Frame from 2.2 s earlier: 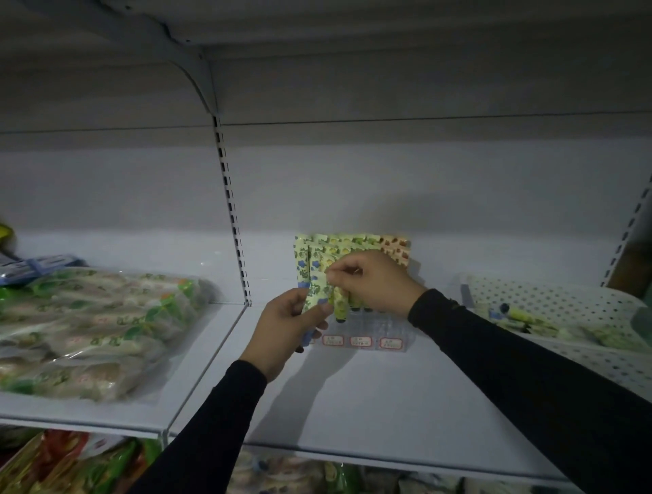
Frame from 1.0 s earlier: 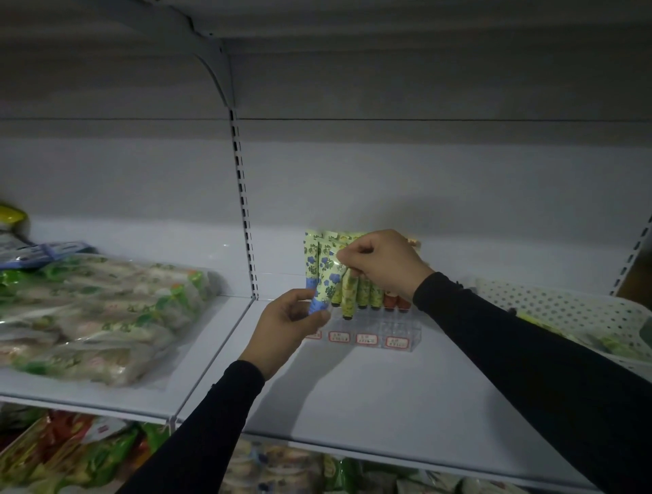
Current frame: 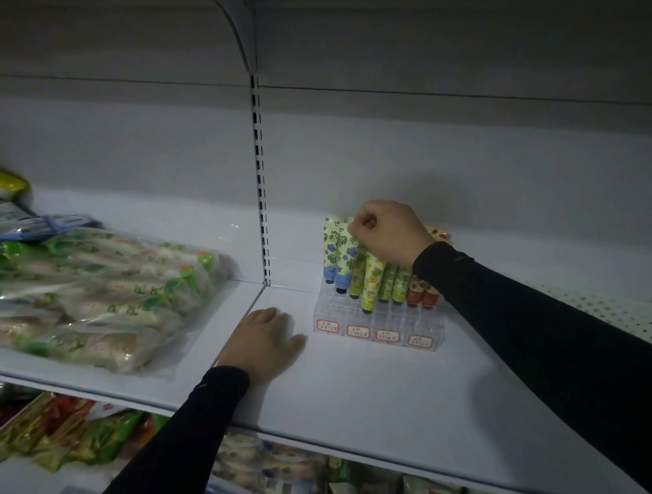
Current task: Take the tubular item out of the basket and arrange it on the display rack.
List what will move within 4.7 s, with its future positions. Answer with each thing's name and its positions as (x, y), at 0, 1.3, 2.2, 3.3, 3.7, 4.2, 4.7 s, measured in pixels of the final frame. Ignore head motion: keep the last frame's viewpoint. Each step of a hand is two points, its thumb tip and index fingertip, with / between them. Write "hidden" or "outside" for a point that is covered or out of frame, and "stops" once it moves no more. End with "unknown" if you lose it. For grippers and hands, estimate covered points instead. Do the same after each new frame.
blue floral hand cream tube: (347, 261) (336, 262) (322, 263) (342, 265) stops
left hand: (301, 335)/(284, 339) (318, 282)/(334, 279) (324, 283)/(311, 264) (308, 333)/(286, 335) (307, 333)/(286, 335) (307, 333)/(289, 333) (304, 330)/(286, 337)
right hand: (353, 221)/(359, 231) (348, 231)/(353, 248) (334, 237)/(338, 241) (346, 232)/(353, 244) (352, 236)/(359, 243) (351, 238)/(362, 239) (347, 217)/(371, 229)

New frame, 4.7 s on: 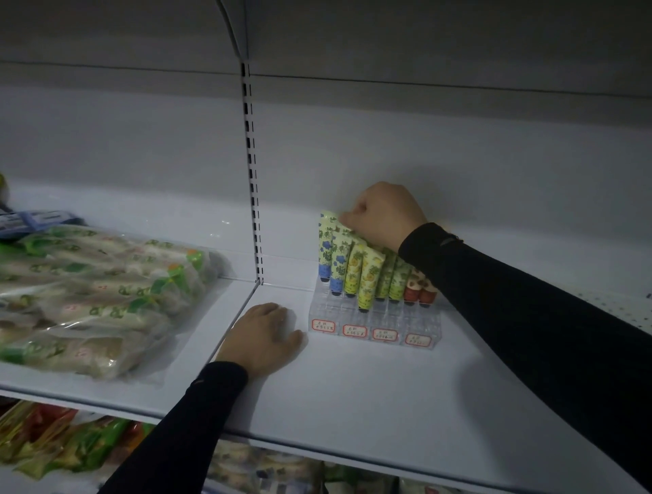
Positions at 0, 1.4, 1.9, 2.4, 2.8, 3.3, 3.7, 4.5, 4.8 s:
yellow floral hand cream tube: hidden hidden hidden hidden hidden hidden hidden (598, 318) (589, 300)
left hand: (299, 331)/(281, 338) (590, 333)/(577, 332) (566, 334)/(555, 322) (580, 328)/(580, 308) (589, 346)/(578, 341) (600, 360)/(573, 328) (589, 361)/(573, 336) (606, 348)/(583, 305) (596, 331)/(587, 321)
right hand: (344, 213)/(369, 226) (624, 345)/(601, 323) (624, 343)/(589, 319) (617, 340)/(585, 331) (642, 366)/(615, 338) (631, 366)/(599, 331) (630, 364)/(590, 318) (611, 341)/(600, 302) (610, 331)/(611, 320)

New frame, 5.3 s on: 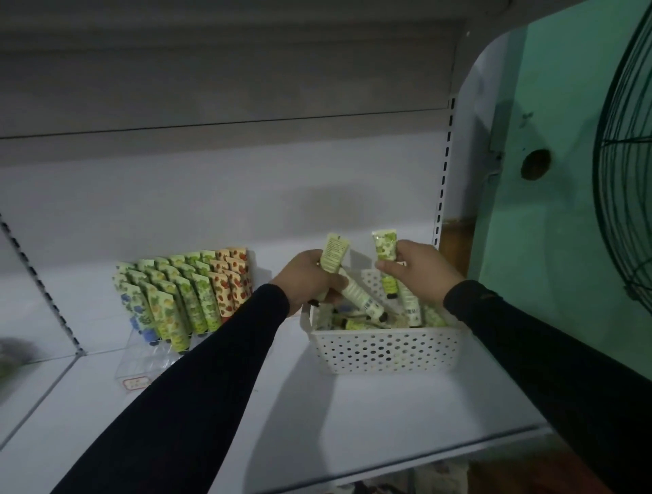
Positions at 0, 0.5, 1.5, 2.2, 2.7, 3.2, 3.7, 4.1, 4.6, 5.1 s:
green floral hand cream tube: (387, 262) (369, 213) (246, 273) (193, 313) (181, 318) (178, 321) (183, 321) (182, 321) (180, 331) (180, 331)
blue floral hand cream tube: (410, 303) (365, 263) (149, 314) (84, 350) (89, 352) (89, 353) (90, 352) (91, 351) (105, 346) (147, 334)
blue floral hand cream tube: (360, 297) (319, 291) (125, 405) (87, 428) (88, 432) (88, 432) (87, 433) (88, 432) (84, 432) (102, 436)
yellow floral hand cream tube: (331, 262) (296, 246) (114, 338) (55, 379) (57, 381) (58, 380) (59, 379) (59, 379) (69, 368) (111, 360)
left hand: (343, 285)/(341, 278) (322, 249)/(316, 253) (154, 339)/(155, 333) (97, 368)/(95, 369) (101, 370)/(96, 371) (100, 371)/(98, 368) (100, 371)/(98, 369) (100, 371)/(99, 370) (113, 365)/(112, 360) (147, 370)/(152, 361)
right hand: (376, 259)/(393, 266) (361, 202)/(364, 218) (234, 265)/(245, 259) (201, 281)/(208, 295) (182, 286)/(196, 304) (186, 290)/(192, 307) (184, 289)/(199, 303) (180, 290)/(200, 305) (158, 282)/(178, 302) (145, 309)/(144, 310)

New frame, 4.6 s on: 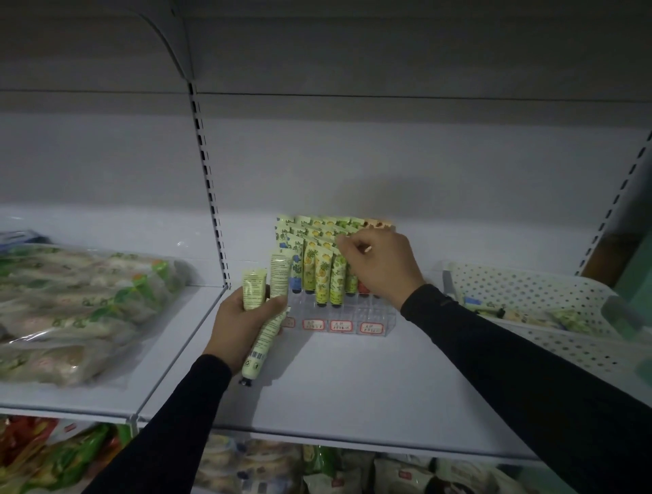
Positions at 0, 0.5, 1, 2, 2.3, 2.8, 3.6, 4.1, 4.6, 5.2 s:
blue floral hand cream tube: (279, 282) (323, 279) (328, 281) (362, 263) (356, 272) (291, 261) (277, 261) stops
blue floral hand cream tube: (261, 348) (280, 355) (286, 357) (259, 348) (259, 350) (257, 349) (257, 350) (257, 351) (257, 352) (255, 344)
yellow floral hand cream tube: (254, 293) (289, 295) (293, 294) (243, 302) (242, 304) (237, 302) (237, 301) (237, 302) (238, 302) (230, 300)
left hand: (284, 300)/(283, 295) (318, 311)/(316, 304) (320, 313)/(316, 304) (265, 302)/(264, 310) (263, 303)/(262, 311) (259, 302)/(259, 311) (259, 300)/(259, 311) (259, 301)/(259, 311) (260, 301)/(259, 313) (254, 297)/(254, 306)
right hand: (339, 236)/(346, 258) (330, 257)/(327, 258) (338, 262)/(335, 244) (365, 235)/(367, 240) (359, 240)/(362, 249) (293, 226)/(299, 242) (285, 234)/(294, 247) (285, 235)/(296, 246) (287, 236)/(297, 245) (288, 240)/(303, 265)

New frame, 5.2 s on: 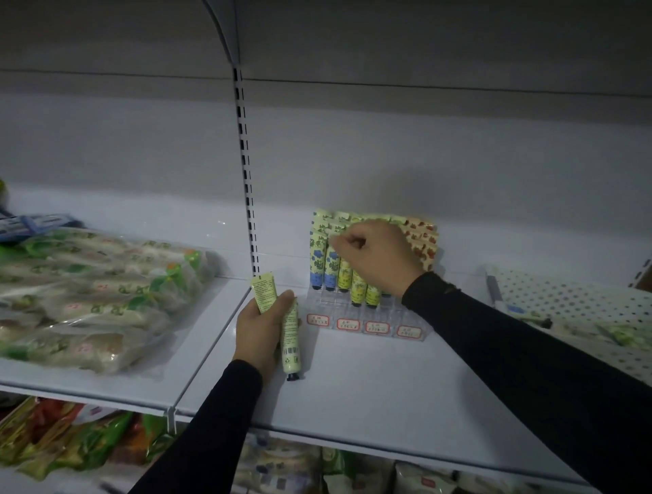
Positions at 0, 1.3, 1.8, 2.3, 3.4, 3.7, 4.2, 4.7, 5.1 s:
blue floral hand cream tube: (290, 341) (380, 291) (366, 310) (337, 255) (316, 271) stops
yellow floral hand cream tube: (266, 295) (350, 293) (338, 306) (263, 306) (263, 311) (262, 311) (263, 313) (263, 313) (288, 294)
left hand: (290, 293)/(290, 303) (375, 285)/(374, 282) (363, 303)/(361, 305) (270, 297)/(279, 302) (270, 301)/(278, 305) (270, 301)/(279, 305) (270, 302)/(280, 307) (270, 302)/(280, 309) (297, 295)/(302, 303)
right hand: (332, 236)/(348, 263) (395, 291)/(376, 304) (375, 278)/(374, 278) (351, 226)/(354, 238) (321, 241)/(333, 254) (321, 242)/(334, 255) (321, 244)/(334, 258) (324, 224)/(347, 249) (327, 248)/(360, 275)

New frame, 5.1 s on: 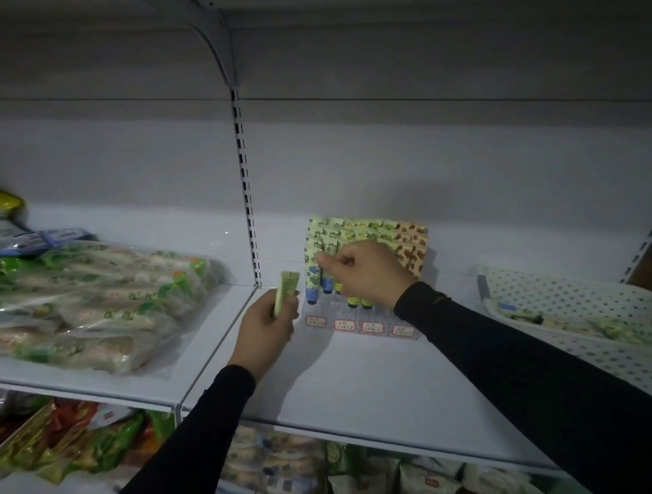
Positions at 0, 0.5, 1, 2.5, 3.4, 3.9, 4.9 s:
yellow floral hand cream tube: (285, 296) (338, 289) (363, 283) (340, 279) stops
left hand: (293, 298)/(298, 305) (342, 309)/(341, 302) (364, 321)/(358, 310) (312, 332)/(292, 331) (311, 332)/(292, 336) (309, 328)/(291, 334) (564, 295)/(544, 269)
right hand: (319, 252)/(351, 277) (358, 257)/(362, 272) (378, 250)/(377, 257) (346, 248)/(356, 265) (347, 248)/(357, 261) (353, 223)/(375, 247) (583, 297)/(577, 289)

